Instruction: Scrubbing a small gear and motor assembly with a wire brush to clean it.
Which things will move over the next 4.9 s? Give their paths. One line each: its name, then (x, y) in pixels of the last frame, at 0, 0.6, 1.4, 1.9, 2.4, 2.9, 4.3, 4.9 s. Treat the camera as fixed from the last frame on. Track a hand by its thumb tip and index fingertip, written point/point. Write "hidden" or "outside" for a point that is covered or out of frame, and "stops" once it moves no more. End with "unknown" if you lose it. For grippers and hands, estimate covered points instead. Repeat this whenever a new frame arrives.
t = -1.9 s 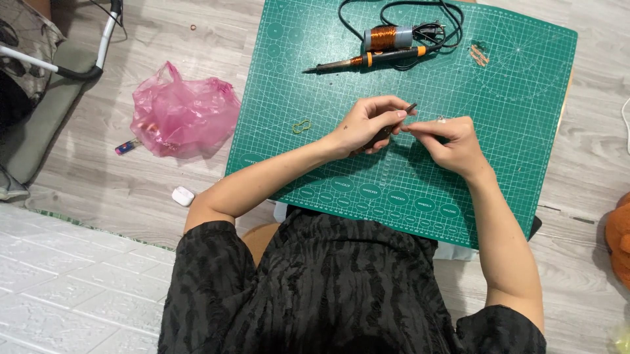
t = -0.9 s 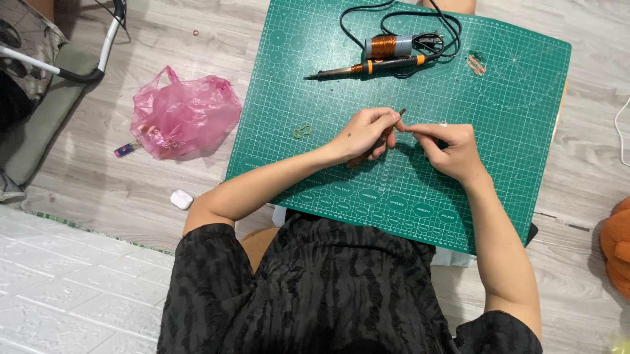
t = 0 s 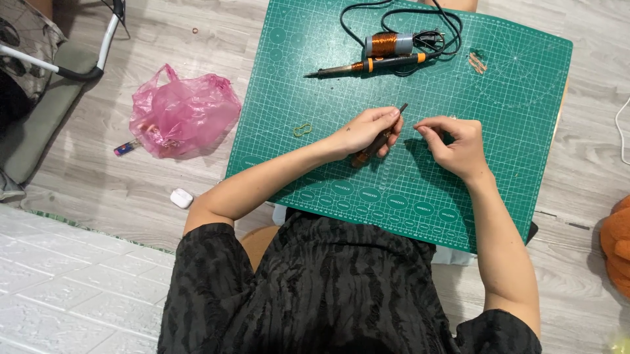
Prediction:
dark cylindrical tool wound with copper wire: (377, 141) (374, 138) (361, 113) (361, 114) (361, 114) (361, 114) (366, 119) (363, 116)
left hand: (393, 110)/(398, 130) (392, 106)/(395, 125) (351, 73)/(364, 85) (343, 76)/(359, 87) (349, 77)/(364, 90) (347, 76)/(362, 89) (367, 81)/(377, 98) (357, 78)/(370, 92)
right hand: (422, 126)/(418, 126) (420, 127)/(419, 131) (393, 166)/(388, 168) (396, 169)/(392, 170) (441, 109)/(437, 107) (408, 124)/(408, 129) (437, 130)/(430, 127) (389, 135)/(385, 139)

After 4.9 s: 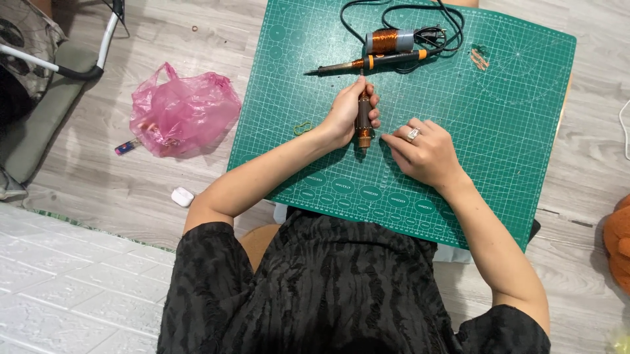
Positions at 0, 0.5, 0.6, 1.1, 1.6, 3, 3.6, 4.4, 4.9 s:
dark cylindrical tool wound with copper wire: (363, 114) (364, 113) (363, 113) (366, 116) (364, 116) (361, 110) (360, 118) (371, 130) (372, 133)
left hand: (358, 75)/(371, 90) (354, 75)/(367, 89) (356, 74)/(369, 89) (370, 79)/(376, 98) (362, 78)/(373, 95) (346, 73)/(361, 85) (370, 83)/(375, 100) (388, 102)/(388, 110) (390, 111)/(392, 115)
right hand: (390, 133)/(386, 137) (403, 149)/(396, 149) (427, 137)/(422, 139) (445, 119)/(450, 126) (395, 143)/(394, 144) (391, 159)/(388, 162) (465, 110)/(475, 135) (460, 105)/(464, 113) (407, 126)/(406, 123)

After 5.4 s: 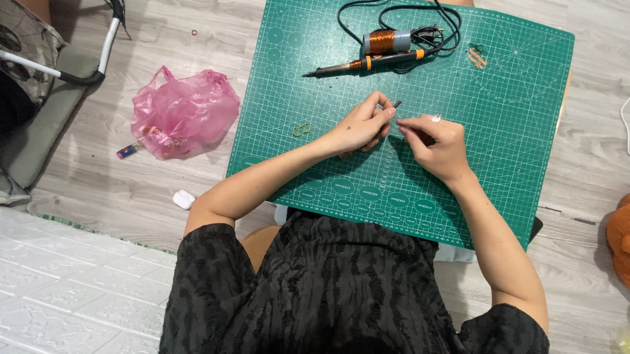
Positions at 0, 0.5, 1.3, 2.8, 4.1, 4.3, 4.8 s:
dark cylindrical tool wound with copper wire: (371, 132) (382, 135) (389, 148) (379, 128) (388, 143) (388, 142) (380, 130)
left hand: (388, 109)/(390, 112) (404, 133)/(401, 132) (409, 158)/(406, 144) (398, 123)/(397, 123) (406, 157)/(408, 144) (406, 154)/(409, 147) (402, 135)/(404, 131)
right hand: (405, 125)/(398, 123) (413, 134)/(399, 135) (407, 138)/(413, 134) (420, 133)/(413, 128) (409, 136)/(414, 133) (413, 134)/(416, 132) (418, 133)/(416, 131)

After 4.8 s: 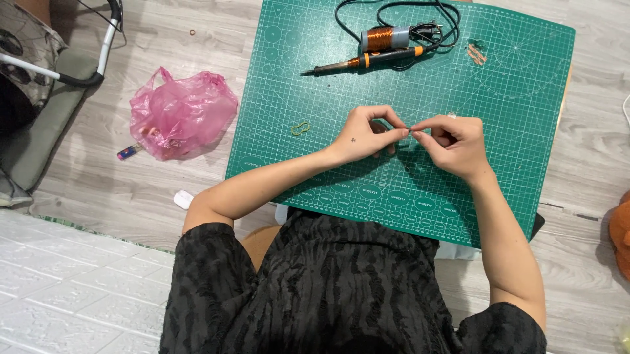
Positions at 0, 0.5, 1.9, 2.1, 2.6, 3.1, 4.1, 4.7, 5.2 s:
dark cylindrical tool wound with copper wire: (380, 129) (377, 124) (388, 138) (388, 146) (387, 146) (387, 141) (392, 154) (392, 146) (390, 140)
left hand: (402, 133)/(404, 129) (400, 125)/(400, 121) (405, 146)/(406, 143) (407, 154)/(408, 151) (406, 158)/(410, 134) (407, 149)/(409, 142) (411, 157)/(405, 154) (413, 156)/(408, 120) (413, 147)/(406, 139)
right hand: (418, 132)/(416, 129) (420, 132)/(412, 130) (417, 145)/(406, 145) (418, 141)/(409, 138) (412, 137)/(413, 133) (414, 128)/(420, 130) (419, 144)/(415, 136) (417, 129)/(425, 126) (417, 122)/(431, 127)

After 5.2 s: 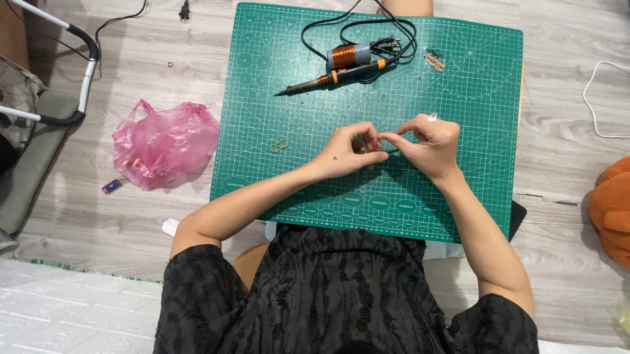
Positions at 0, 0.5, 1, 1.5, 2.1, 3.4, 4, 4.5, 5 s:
dark cylindrical tool wound with copper wire: (363, 150) (352, 136) (348, 133) (356, 143) (364, 161) (365, 157) (353, 138) (352, 136) (354, 146)
left hand: (385, 155)/(379, 148) (370, 134)/(371, 131) (365, 126)/(365, 125) (378, 147)/(377, 140) (382, 164)/(382, 162) (383, 164)/(380, 153) (372, 137)/(374, 131) (369, 133)/(370, 127) (377, 147)/(376, 143)
right hand: (385, 131)/(399, 135) (390, 132)/(386, 128) (391, 131)/(377, 129) (393, 138)/(381, 136) (389, 139)/(380, 132) (387, 133)/(396, 134) (394, 132)/(392, 129) (394, 136)/(378, 137) (396, 140)/(382, 140)

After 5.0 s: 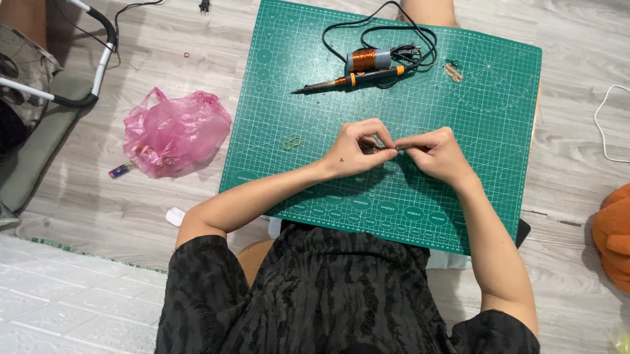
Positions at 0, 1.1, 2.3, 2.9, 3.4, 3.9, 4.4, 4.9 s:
dark cylindrical tool wound with copper wire: (370, 148) (381, 165) stops
left hand: (393, 150)/(392, 146) (397, 176)/(397, 173) (396, 179)/(397, 172) (395, 176)/(396, 168) stops

